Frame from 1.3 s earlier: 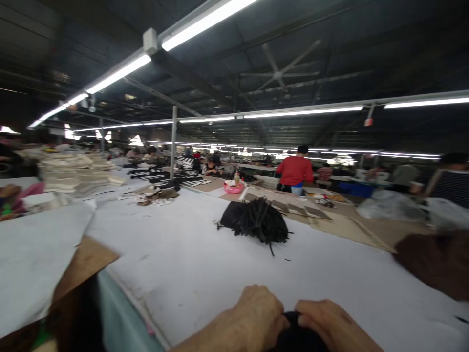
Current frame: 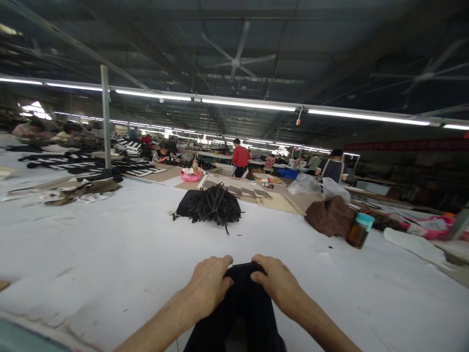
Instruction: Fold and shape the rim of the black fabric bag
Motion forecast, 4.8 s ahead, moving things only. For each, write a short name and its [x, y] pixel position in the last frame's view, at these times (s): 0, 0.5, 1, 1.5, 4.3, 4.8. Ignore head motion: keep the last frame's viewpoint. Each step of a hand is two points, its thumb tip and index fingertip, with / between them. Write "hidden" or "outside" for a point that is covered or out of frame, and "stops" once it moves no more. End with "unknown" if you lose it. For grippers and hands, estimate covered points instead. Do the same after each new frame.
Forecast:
black fabric bag: [240, 311] [245, 308] [231, 310] [234, 315] [234, 319] [243, 326]
left hand: [227, 280]/[231, 273] [235, 272]/[231, 281] [223, 278]/[223, 270] [224, 267]/[222, 273] [219, 278]/[208, 240] [204, 286]/[221, 281]
right hand: [259, 278]/[253, 272] [258, 269]/[259, 277] [240, 267]/[235, 270] [238, 265]/[240, 273] unknown

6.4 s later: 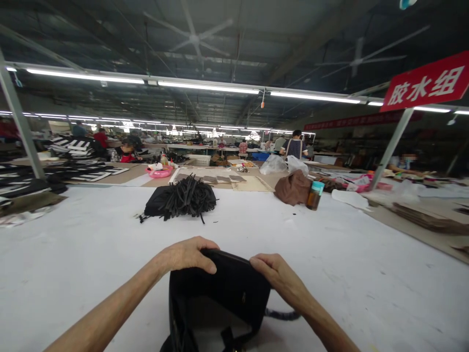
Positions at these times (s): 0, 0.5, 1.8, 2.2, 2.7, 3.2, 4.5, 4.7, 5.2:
left hand: [214, 272]/[221, 263] [217, 260]/[220, 261] [214, 264]/[212, 262] [210, 255]/[209, 263] [209, 255]/[209, 260] [209, 253]/[209, 259] [202, 260]/[195, 270] [202, 259]/[193, 270] [201, 260]/[188, 267]
right hand: [253, 260]/[260, 278] [251, 252]/[263, 266] [255, 251]/[259, 270] [254, 256]/[250, 259] [245, 259]/[246, 264] [243, 257]/[248, 265] [221, 251]/[227, 261] [221, 251]/[228, 261] [206, 258]/[213, 263]

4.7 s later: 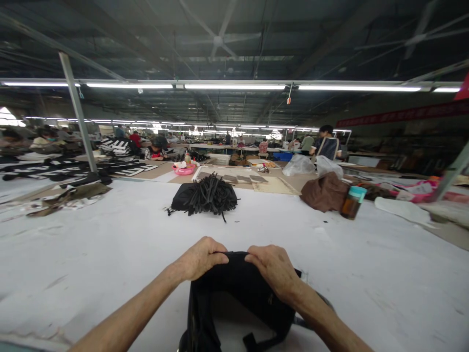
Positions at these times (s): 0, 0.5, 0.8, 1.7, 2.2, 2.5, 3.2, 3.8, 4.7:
black fabric bag: [240, 303] [240, 304] [239, 304] [249, 310] [240, 307] [243, 305] [248, 310] [249, 310] [242, 312]
left hand: [230, 259]/[221, 269] [230, 260]/[216, 265] [229, 258]/[219, 267] [232, 261]/[228, 270] [214, 266]/[214, 258] [226, 258]/[227, 258] [238, 259]/[238, 262] [245, 257]/[243, 264] [204, 296]/[212, 284]
right hand: [248, 254]/[255, 265] [233, 258]/[240, 265] [255, 260]/[259, 265] [282, 275]/[270, 266] [232, 254]/[237, 265] [252, 258]/[259, 274] [262, 261]/[267, 277] [255, 262]/[255, 260] [256, 259]/[260, 270]

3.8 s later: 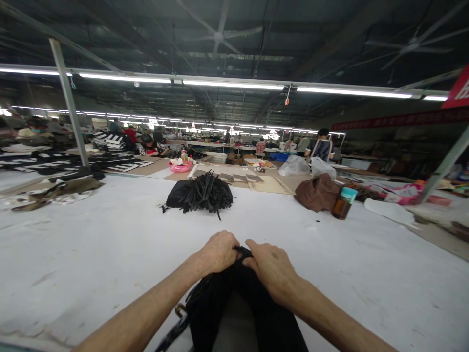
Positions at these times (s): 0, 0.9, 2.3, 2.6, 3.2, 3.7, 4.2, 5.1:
black fabric bag: [242, 305] [235, 307] [227, 311] [228, 312] [229, 315] [227, 313] [239, 310] [244, 307]
left hand: [239, 254]/[237, 261] [198, 292]/[206, 280] [197, 280]/[206, 271] [200, 272]/[207, 274] [201, 272]/[207, 272] [203, 273]/[211, 271] [215, 271]/[215, 278] [213, 270]/[215, 275]
right hand: [249, 258]/[249, 257] [250, 256]/[254, 266] [212, 268]/[209, 274] [212, 265]/[214, 272] [213, 262]/[217, 269] [214, 259]/[217, 262] [236, 263]/[228, 241] [237, 261]/[233, 265]

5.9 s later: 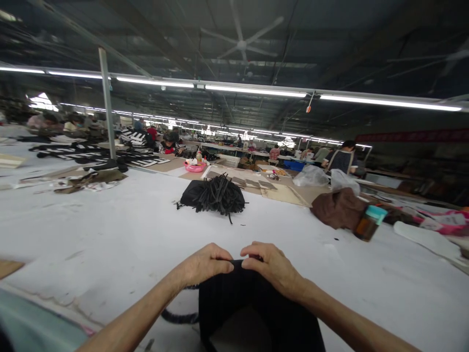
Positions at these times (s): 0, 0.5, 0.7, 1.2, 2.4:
black fabric bag: [255, 310] [252, 316] [256, 322] [261, 328] [259, 338]
left hand: [232, 270]/[226, 278] [234, 272]/[225, 276] [238, 270]/[228, 276] [232, 280]/[222, 297] [241, 263]/[232, 273]
right hand: [246, 261]/[243, 261] [242, 261]/[246, 275] [248, 263]/[251, 276] [273, 268]/[279, 280] [283, 291]/[288, 300]

